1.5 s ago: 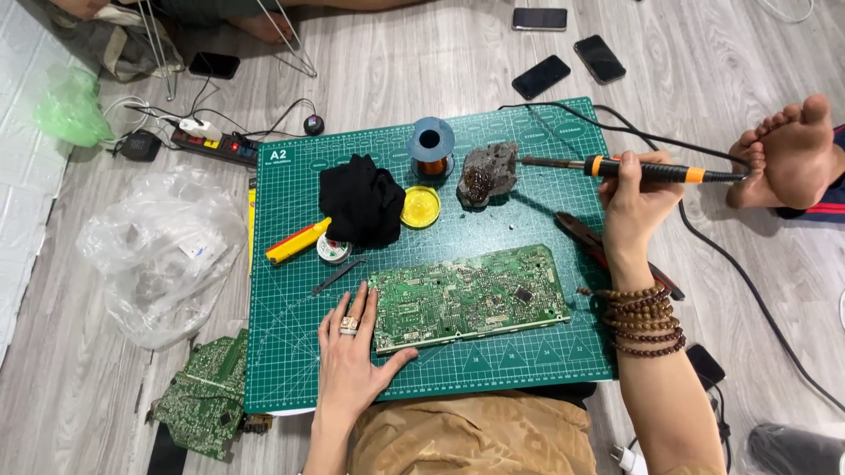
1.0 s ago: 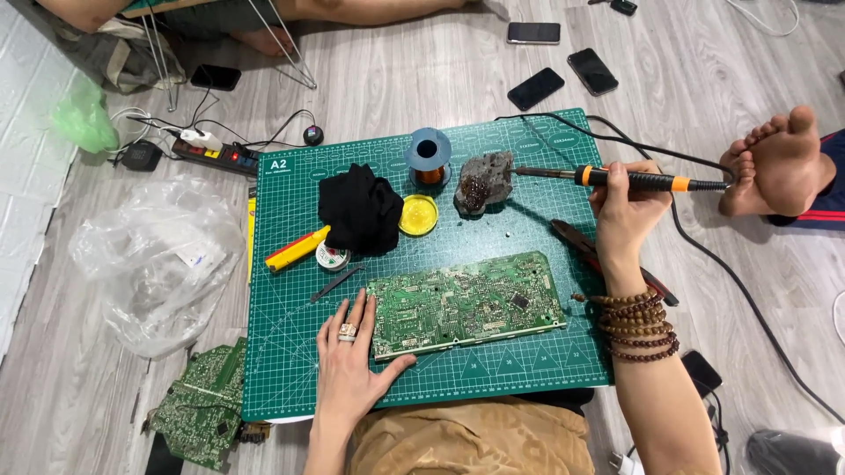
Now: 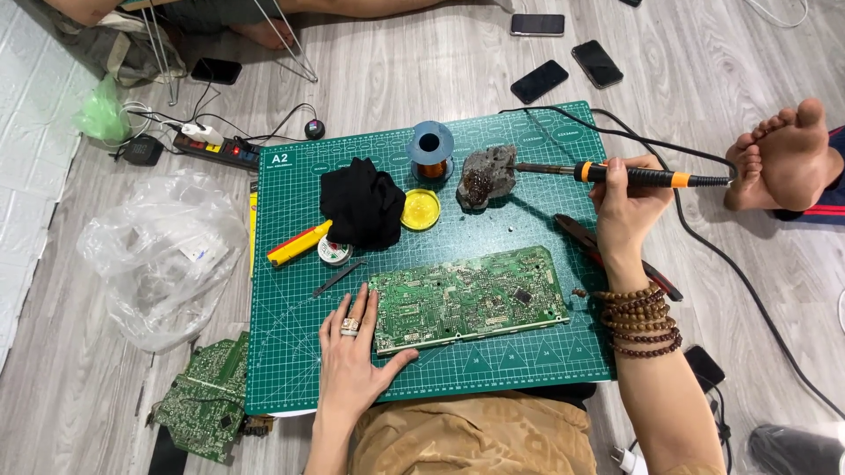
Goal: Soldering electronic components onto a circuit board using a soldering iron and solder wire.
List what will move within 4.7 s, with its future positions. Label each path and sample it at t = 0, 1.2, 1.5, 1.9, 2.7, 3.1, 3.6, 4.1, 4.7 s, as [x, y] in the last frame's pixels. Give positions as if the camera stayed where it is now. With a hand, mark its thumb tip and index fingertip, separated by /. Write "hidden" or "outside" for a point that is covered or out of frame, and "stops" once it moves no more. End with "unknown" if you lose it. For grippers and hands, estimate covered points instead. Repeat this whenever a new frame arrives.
black and orange soldering iron: [598, 173] [601, 174] [602, 174] [599, 174] [595, 172] [597, 174] [605, 171] [623, 165] [603, 157]
left hand: [421, 353]/[373, 293] [420, 354]/[373, 293] [420, 354]/[373, 294] [421, 355]/[373, 294] [421, 354]/[373, 293] [420, 353]/[374, 292] [420, 353]/[373, 292] [421, 352]/[374, 291] [402, 361]/[355, 299]
right hand: [611, 160]/[615, 171] [614, 161]/[618, 172] [615, 162]/[619, 172] [612, 162]/[616, 172] [609, 161]/[614, 172] [612, 162]/[614, 173] [622, 158]/[622, 167] [647, 153]/[637, 164] [627, 147]/[615, 157]

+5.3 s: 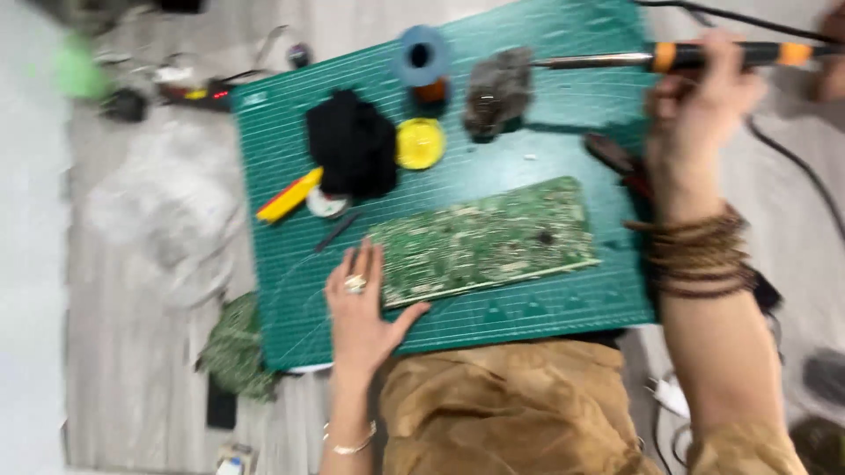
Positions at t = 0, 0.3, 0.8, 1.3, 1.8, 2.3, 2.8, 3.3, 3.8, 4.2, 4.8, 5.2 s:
black and orange soldering iron: [687, 55] [674, 60] [659, 58] [664, 58] [658, 64] [651, 66] [660, 64] [662, 63] [665, 59] [677, 60] [600, 101] [566, 126]
right hand: [711, 38]/[703, 56] [707, 41]/[691, 59] [683, 46]/[679, 58] [702, 38]/[681, 61] [690, 36]/[672, 58] [682, 42]/[670, 58] [694, 42]/[681, 61] [693, 38]/[681, 54] [694, 36]/[679, 60] [711, 36]/[684, 59] [620, 75]/[606, 92] [577, 100]/[579, 111]

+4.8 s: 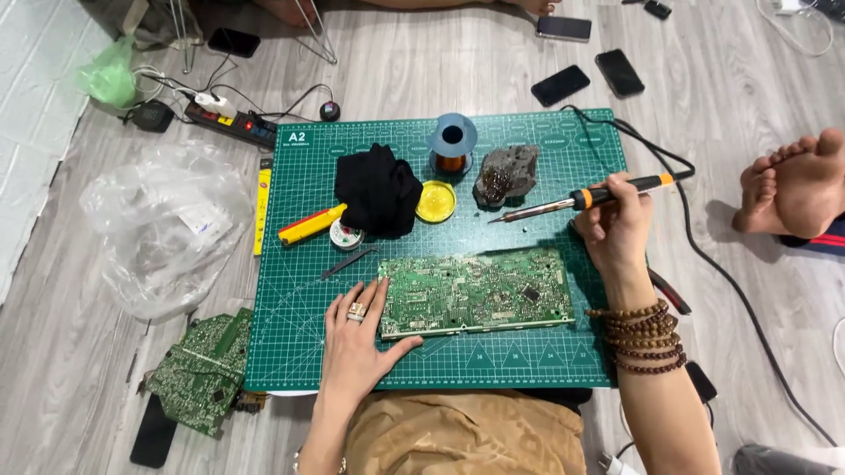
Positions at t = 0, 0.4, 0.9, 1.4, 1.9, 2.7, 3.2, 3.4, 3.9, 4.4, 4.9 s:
black and orange soldering iron: [598, 195] [569, 209] [556, 214] stops
right hand: [615, 180]/[604, 190] [580, 191]/[580, 199] [564, 199]/[566, 207] [560, 204]/[560, 209] stops

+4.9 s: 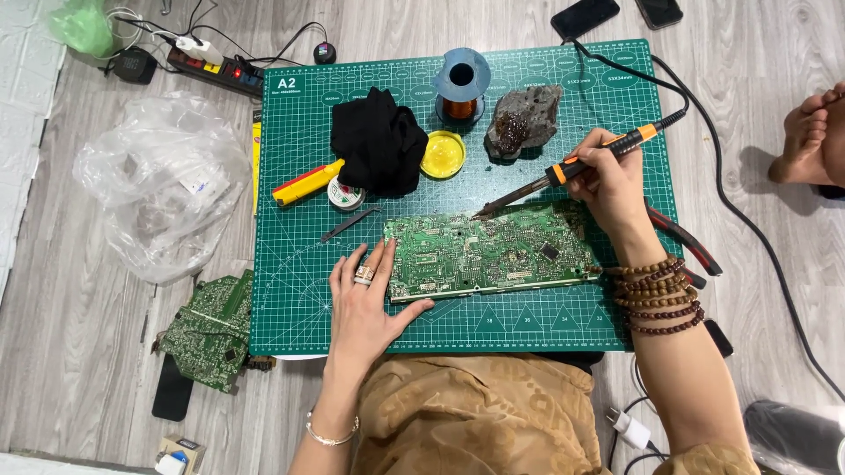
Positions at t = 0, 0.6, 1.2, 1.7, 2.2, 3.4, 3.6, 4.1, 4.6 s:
black and orange soldering iron: [572, 169] [621, 139] [667, 120] [672, 123] [665, 123] [661, 121] [665, 118] [675, 121] [664, 116]
right hand: [582, 147]/[577, 158] [641, 115]/[635, 133] [695, 98]/[690, 118] [700, 101]/[697, 121] [691, 103]/[688, 122] [685, 112]/[680, 120] [692, 112]/[688, 115] [700, 110]/[698, 121] [695, 96]/[685, 116]

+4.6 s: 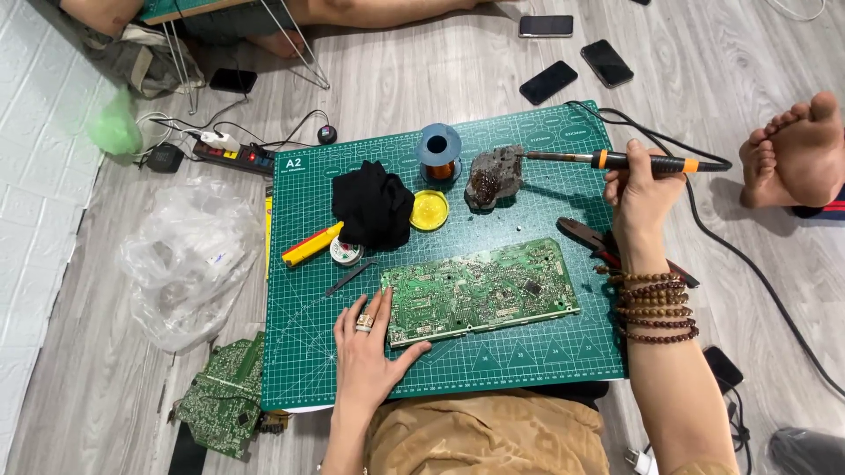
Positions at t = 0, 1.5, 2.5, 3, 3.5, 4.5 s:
right hand: [638, 141]/[633, 158] [644, 139]/[640, 155] [623, 148]/[618, 147] [629, 140]/[624, 152] [636, 139]/[630, 148] [647, 143]/[639, 153]

